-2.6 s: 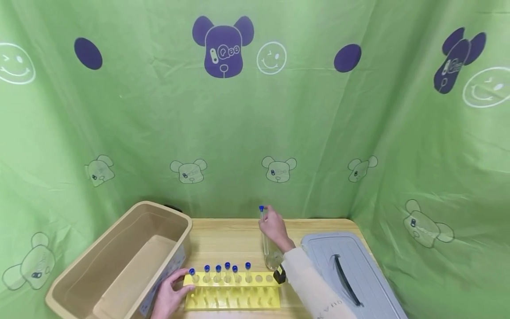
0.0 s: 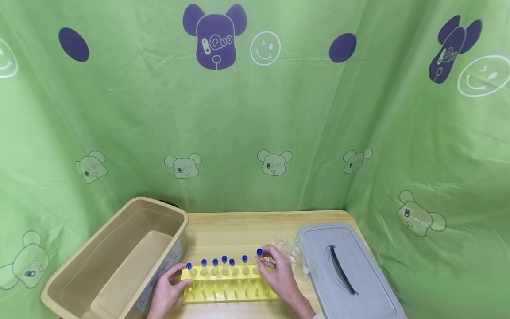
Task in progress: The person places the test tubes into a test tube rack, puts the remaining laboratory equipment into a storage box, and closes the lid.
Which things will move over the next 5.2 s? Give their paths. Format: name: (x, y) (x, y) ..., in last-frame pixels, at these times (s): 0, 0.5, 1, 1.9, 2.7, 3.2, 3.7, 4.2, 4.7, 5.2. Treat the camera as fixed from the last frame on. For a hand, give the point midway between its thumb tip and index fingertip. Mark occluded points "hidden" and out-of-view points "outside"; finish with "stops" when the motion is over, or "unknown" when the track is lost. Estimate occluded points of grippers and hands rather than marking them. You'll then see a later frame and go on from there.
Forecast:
blue-capped test tube: (259, 261) (259, 264) (258, 265) (260, 266) (259, 267) (258, 266) (252, 257) (248, 251) (248, 244) (253, 234)
yellow test tube rack: (229, 284) (229, 284) (229, 284) (229, 284) (229, 284) (229, 281) (225, 274) (222, 267) (224, 259) (230, 248)
narrow clear measuring cylinder: (306, 261) (306, 261) (306, 261) (306, 261) (306, 261) (309, 269) (310, 269) stops
left hand: (204, 271) (204, 270) (204, 270) (205, 271) (204, 270) (203, 270) (199, 265) (196, 259) (200, 250) (207, 238)
right hand: (270, 256) (270, 261) (269, 262) (272, 261) (311, 254) (321, 261) stops

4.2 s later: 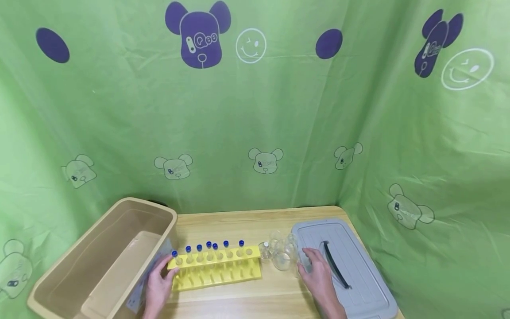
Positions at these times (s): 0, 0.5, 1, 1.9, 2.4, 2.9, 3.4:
blue-capped test tube: (241, 250) (241, 243) (246, 233) (249, 216) (249, 210) stops
yellow test tube rack: (216, 268) (217, 259) (223, 248) (228, 230) (229, 223) stops
left hand: (189, 260) (193, 251) (200, 239) (208, 221) (210, 215) (206, 215) (210, 228)

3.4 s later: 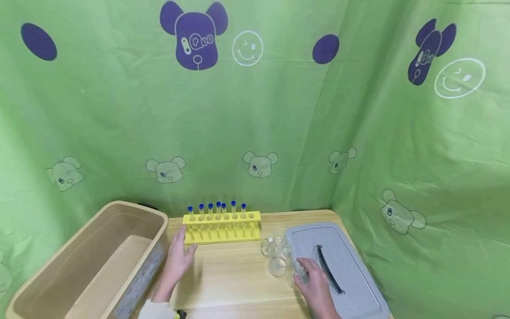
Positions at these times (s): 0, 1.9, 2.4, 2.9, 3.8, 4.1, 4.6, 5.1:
tan plastic storage box: (94, 266) (97, 269) hidden hidden (178, 282) (191, 280) (202, 276) (205, 274)
narrow clear measuring cylinder: (298, 275) (297, 274) (298, 273) (297, 272) (302, 262) (302, 255) (282, 238) (224, 227)
left hand: (203, 233) (48, 315) unknown
right hand: (308, 265) (307, 264) (310, 263) (309, 259) (315, 250) (315, 245) (296, 229) (242, 216)

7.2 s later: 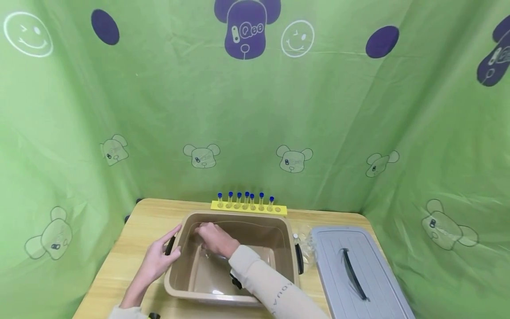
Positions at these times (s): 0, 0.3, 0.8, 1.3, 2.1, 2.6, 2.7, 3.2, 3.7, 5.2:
wide clear glass beaker: (307, 255) (307, 255) (307, 255) (307, 255) (307, 255) (307, 255) (307, 255) (310, 254) (310, 254) (321, 250)
right hand: (214, 239) (213, 239) (219, 232) (247, 218) (299, 221) (320, 235) (320, 239) (316, 248) (313, 250) (326, 244)

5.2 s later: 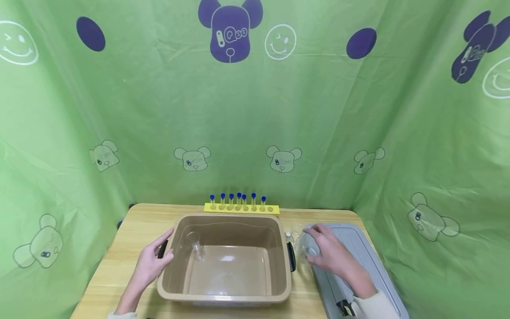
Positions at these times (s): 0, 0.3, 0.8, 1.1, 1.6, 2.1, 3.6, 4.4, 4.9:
wide clear glass beaker: (308, 245) (308, 242) (297, 230) (277, 222) (235, 223) (210, 234) (213, 248) stops
right hand: (317, 241) (318, 235) (305, 221) (285, 215) (244, 217) (219, 232) (223, 246) stops

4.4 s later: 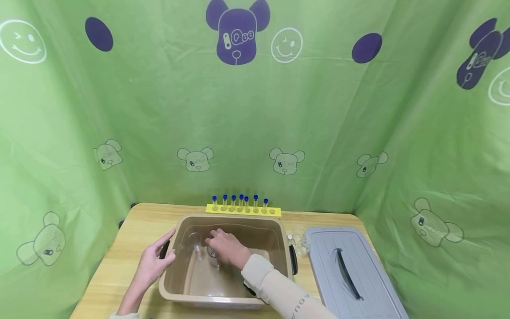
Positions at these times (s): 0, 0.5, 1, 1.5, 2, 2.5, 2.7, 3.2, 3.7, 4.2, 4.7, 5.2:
right hand: (227, 250) (226, 246) (234, 232) (257, 214) (286, 211) (306, 221) (311, 228) (314, 237) (314, 240) (315, 241) (319, 240) (323, 231)

